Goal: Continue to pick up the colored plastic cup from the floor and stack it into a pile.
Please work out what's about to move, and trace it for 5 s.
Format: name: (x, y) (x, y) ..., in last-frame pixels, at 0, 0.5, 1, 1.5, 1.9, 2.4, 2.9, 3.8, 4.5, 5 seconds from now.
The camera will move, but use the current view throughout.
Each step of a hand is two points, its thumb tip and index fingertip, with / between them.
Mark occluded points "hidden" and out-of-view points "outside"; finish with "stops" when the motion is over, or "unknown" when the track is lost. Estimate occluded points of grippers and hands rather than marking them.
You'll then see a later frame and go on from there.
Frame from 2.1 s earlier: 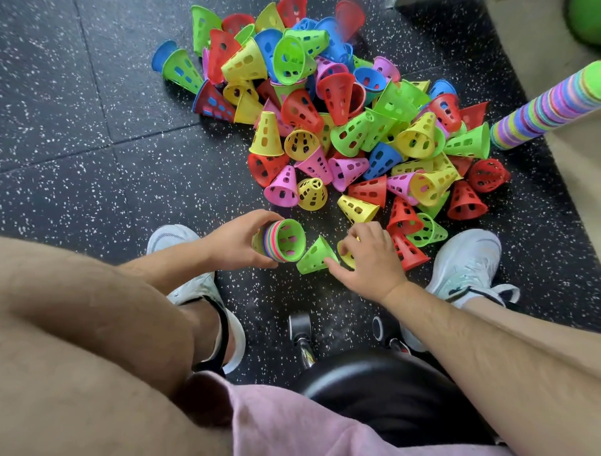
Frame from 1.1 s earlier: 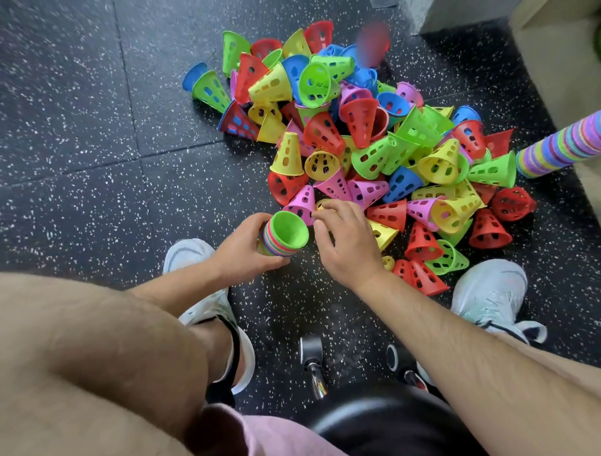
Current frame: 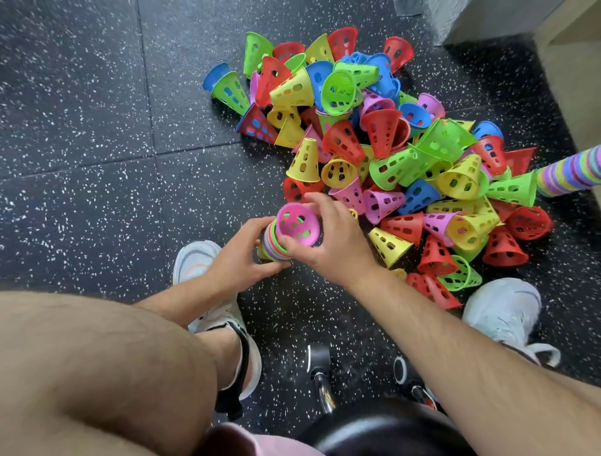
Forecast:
stack of colored cups: (275, 242) (286, 237) (285, 235) (280, 222) (264, 192) (263, 185) (259, 185) (243, 188) (241, 174) (198, 136)
yellow plastic cup: (352, 214) (337, 223) (338, 222) (294, 207) (271, 179) (270, 170) (266, 171) hidden hidden hidden
yellow plastic cup: (304, 163) (304, 163) (304, 163) (304, 163) (304, 163) (295, 165) (306, 130) (250, 179) hidden hidden
red plastic cup: (300, 190) (300, 190) (300, 190) (300, 190) (300, 190) (300, 190) (300, 190) (289, 192) (246, 158) (203, 124)
left hand: (288, 264)/(282, 222) (294, 262)/(289, 219) (294, 260)/(287, 218) (288, 247)/(276, 208) (273, 217)/(258, 178) (273, 208)/(258, 170) (269, 209)/(253, 170) (253, 212)/(236, 175) (254, 196)/(234, 162) (216, 158)/(190, 128)
right hand: (283, 238)/(307, 199) (338, 235)/(346, 221) (332, 235)/(344, 205) (292, 211)/(310, 200) (310, 172)/(293, 133) (300, 177)/(299, 148) (310, 139)/(318, 97) (296, 206)/(289, 180) (248, 171)/(266, 138) (232, 96)/(207, 53)

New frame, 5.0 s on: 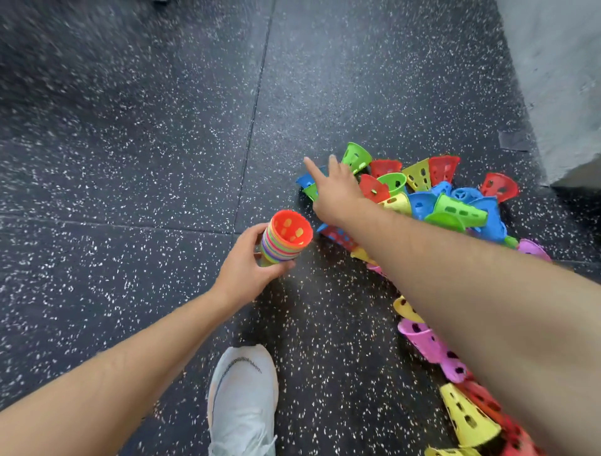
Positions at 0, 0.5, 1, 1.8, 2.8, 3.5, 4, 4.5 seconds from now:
stack of colored cups: (283, 239) (276, 234) (299, 238) (309, 237) (303, 197) (310, 185) (302, 186) (304, 220)
nested green and blue cups: (309, 187) (309, 180) (307, 227) (317, 227) hidden hidden hidden hidden
red plastic cup: (373, 189) (373, 189) (373, 189) (352, 228) (317, 184) (321, 176) (314, 174) hidden
green plastic cup: (355, 157) (355, 157) (355, 157) (355, 157) (355, 157) (347, 150) (334, 135) (315, 201)
red plastic cup: (385, 167) (385, 167) (385, 167) (385, 167) (385, 167) (379, 144) (373, 118) (364, 178)
left hand: (293, 265)/(277, 229) (287, 259)/(270, 223) (306, 267)/(293, 229) (312, 265)/(301, 227) (307, 224)/(295, 188) (313, 210)/(304, 177) (309, 213)/(296, 178) (309, 256)/(293, 216)
right hand: (322, 200)/(310, 159) (318, 192)/(322, 186) (330, 238)/(338, 222) (365, 213)/(357, 213) (333, 167)/(331, 173) (363, 154)/(363, 152) (359, 143)/(360, 143) (366, 213)/(351, 185)

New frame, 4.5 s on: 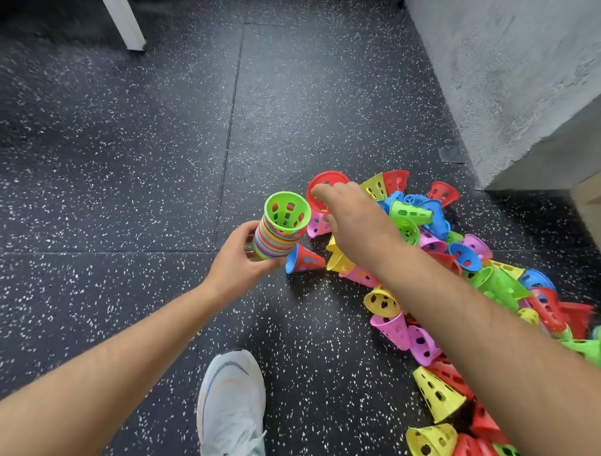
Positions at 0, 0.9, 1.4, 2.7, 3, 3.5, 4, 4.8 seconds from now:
stack of colored cups: (279, 228) (259, 252) (271, 254) (277, 238) (282, 237) (294, 220) (295, 219) (298, 215)
red plastic cup: (325, 188) (269, 239) (281, 242) hidden hidden hidden hidden hidden
nested red and blue cups: (304, 260) (293, 258) (328, 202) (287, 226) (287, 220) hidden hidden hidden
pink plastic cup: (318, 224) (318, 224) (318, 224) (329, 198) (309, 208) (305, 209) (306, 208) hidden
yellow plastic cup: (351, 220) (351, 220) (351, 220) (351, 220) (351, 220) (332, 203) (335, 186) (312, 201)
left hand: (286, 260)/(269, 227) (265, 277)/(251, 246) (276, 280)/(263, 247) (282, 263)/(269, 232) (288, 261)/(276, 229) (297, 244)/(286, 213) (296, 243)/(286, 213) (299, 239)/(287, 211)
right hand: (330, 216)/(315, 193) (298, 278)/(292, 255) (319, 219)/(334, 218) (331, 208)/(337, 213) (313, 223)/(319, 222) (326, 210)/(341, 185) (329, 197)/(350, 170) (339, 193)/(340, 185)

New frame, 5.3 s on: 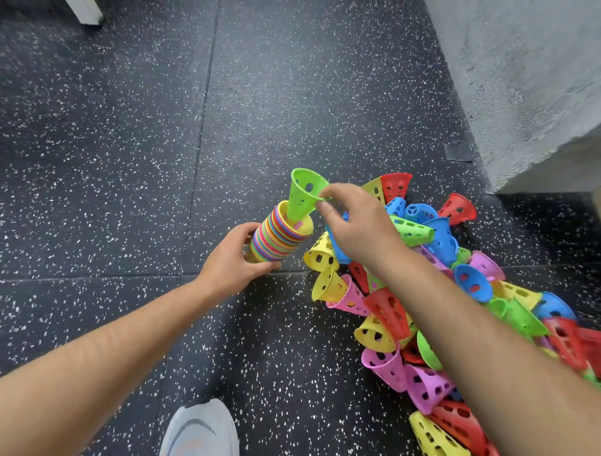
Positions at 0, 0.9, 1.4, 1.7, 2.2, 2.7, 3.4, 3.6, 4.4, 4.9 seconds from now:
stack of colored cups: (278, 234) (304, 210) (289, 222) (280, 259) (280, 277) (252, 264) (250, 257) (265, 250) (384, 177) (372, 180)
green plastic cup: (304, 193) (323, 193) (310, 206) hidden hidden hidden hidden hidden hidden hidden
yellow plastic cup: (374, 189) (373, 189) (348, 161) (311, 236) (299, 257) hidden hidden hidden hidden hidden
red plastic cup: (395, 185) (387, 175) (380, 166) (353, 226) (338, 232) (269, 245) (268, 240) (278, 229) hidden hidden
yellow plastic cup: (321, 254) (321, 254) (321, 254) (321, 254) (321, 254) (291, 229) (317, 192) (302, 219) (413, 165) (399, 167)
red plastic cup: (457, 209) (457, 209) (457, 209) (457, 209) (457, 209) (457, 209) (457, 209) (457, 209) (450, 205) (460, 169)
left hand: (279, 264)/(267, 229) (302, 238)/(290, 205) (290, 256)/(276, 220) (284, 294)/(267, 252) (280, 318)/(266, 275) (253, 301)/(238, 262) (251, 293)/(236, 255) (265, 282)/(253, 244) (372, 212)/(366, 169) (363, 214)/(352, 173)
right hand: (322, 203)/(320, 198) (388, 187)/(382, 180) (367, 184)/(362, 178) (324, 268)/(327, 228) (353, 251)/(345, 238) (304, 243)/(298, 214) (300, 206)/(330, 174) (289, 238)/(314, 202) (463, 203)/(470, 189) (485, 178)/(478, 173)

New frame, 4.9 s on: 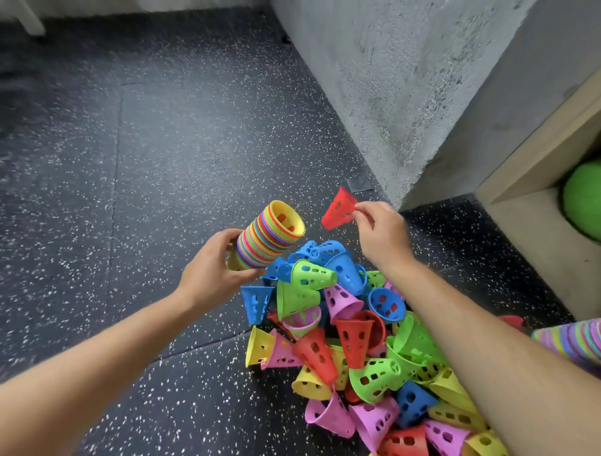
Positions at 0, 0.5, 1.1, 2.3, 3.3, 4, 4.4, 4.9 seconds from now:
stack of colored cups: (266, 237) (222, 298) (224, 356) (235, 358) (235, 361) (209, 352) (208, 353) (211, 367)
red plastic cup: (340, 209) (246, 266) (245, 328) hidden hidden hidden hidden hidden
green plastic cup: (296, 299) (296, 299) (281, 306) (253, 334) (253, 339) hidden hidden hidden
green plastic cup: (313, 275) (313, 275) (313, 275) (297, 279) (305, 286) (226, 323) (224, 323) hidden
blue plastic cup: (256, 303) (256, 303) (256, 303) (256, 303) (256, 303) (256, 303) (250, 310) (221, 357)
left hand: (264, 271)/(247, 235) (224, 347)/(197, 304) (224, 401)/(206, 361) (235, 401)/(217, 357) (234, 405)/(219, 360) (211, 399)/(190, 362) (208, 400)/(188, 361) (213, 409)/(194, 363)
right hand: (360, 212)/(356, 209) (272, 297)/(262, 273) (277, 321)/(277, 280) (292, 295)/(291, 259) (291, 297)/(314, 287) (246, 310)/(251, 280) (265, 302)/(262, 298) (244, 367)/(244, 352)

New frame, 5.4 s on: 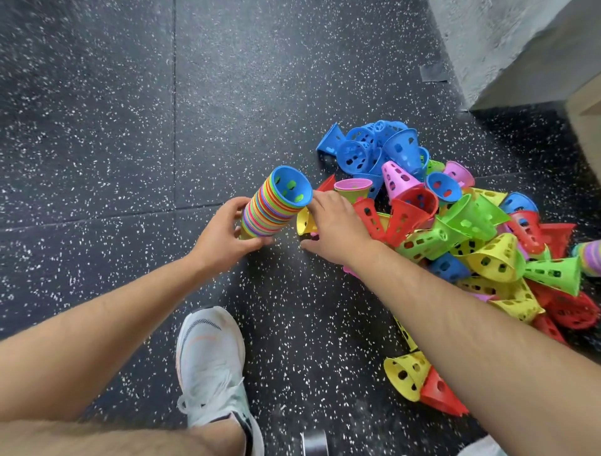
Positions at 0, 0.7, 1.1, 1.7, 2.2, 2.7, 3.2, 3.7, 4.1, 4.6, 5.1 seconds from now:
yellow plastic cup: (305, 222) (340, 163) (292, 182) (291, 185) hidden hidden hidden hidden hidden hidden hidden
pink plastic cup: (327, 221) (327, 221) (327, 221) (320, 201) (302, 180) (295, 187) (295, 184) hidden hidden hidden hidden
nested green and pink cups: (353, 190) (353, 190) (353, 190) (353, 190) (353, 190) (346, 185) (322, 156) (300, 179) (301, 181) hidden hidden
red plastic cup: (327, 185) (327, 185) (327, 185) (327, 185) (327, 185) (327, 185) (327, 185) (325, 188) (335, 152) (310, 187) (306, 184)
red plastic cup: (369, 217) (369, 217) (369, 217) (369, 217) (369, 217) (369, 217) (369, 217) (369, 217) (369, 217) (369, 217) (336, 191)
right hand: (301, 242)/(304, 201) (339, 186)/(355, 165) (315, 207)/(331, 165) (311, 216)/(331, 204) (307, 191)/(334, 156) (348, 187)/(352, 182) (338, 170)/(338, 164) (318, 193)/(322, 173) (337, 170)/(348, 165) (340, 195)/(353, 168) (341, 205)/(341, 184)

